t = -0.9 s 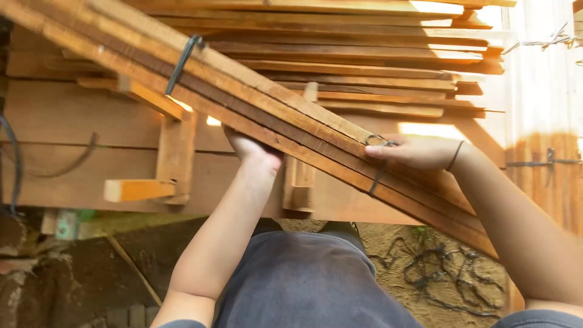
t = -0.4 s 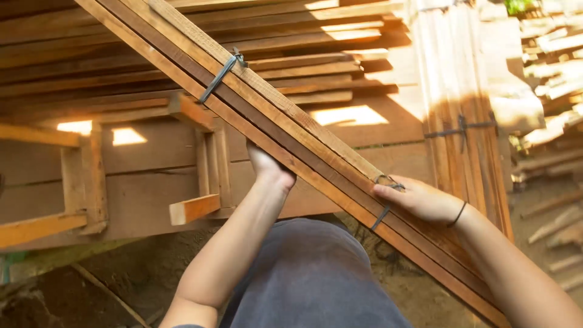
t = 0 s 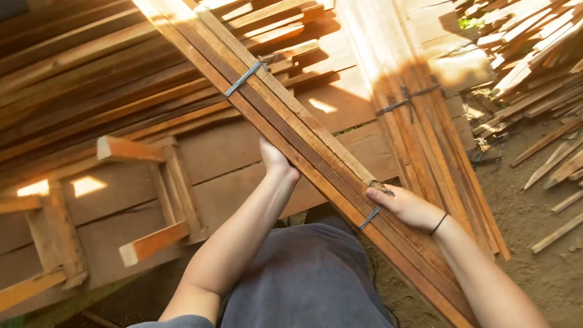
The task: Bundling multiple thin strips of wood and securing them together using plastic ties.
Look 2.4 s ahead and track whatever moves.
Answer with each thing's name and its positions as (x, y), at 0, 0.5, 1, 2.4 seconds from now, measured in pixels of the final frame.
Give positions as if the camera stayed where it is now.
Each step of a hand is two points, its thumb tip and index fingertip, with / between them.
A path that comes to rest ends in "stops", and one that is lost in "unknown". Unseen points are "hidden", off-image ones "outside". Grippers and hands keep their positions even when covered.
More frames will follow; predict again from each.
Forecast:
tied bundle of wooden strips: (310, 146) (376, 86) (382, 51) (394, 52)
left hand: (240, 119)/(260, 112) (355, 43)/(352, 54) (378, 1)/(367, 14) (397, 33)/(363, 9)
right hand: (363, 192)/(366, 201) (398, 138)/(396, 157) (405, 102)/(396, 125) (393, 108)/(427, 91)

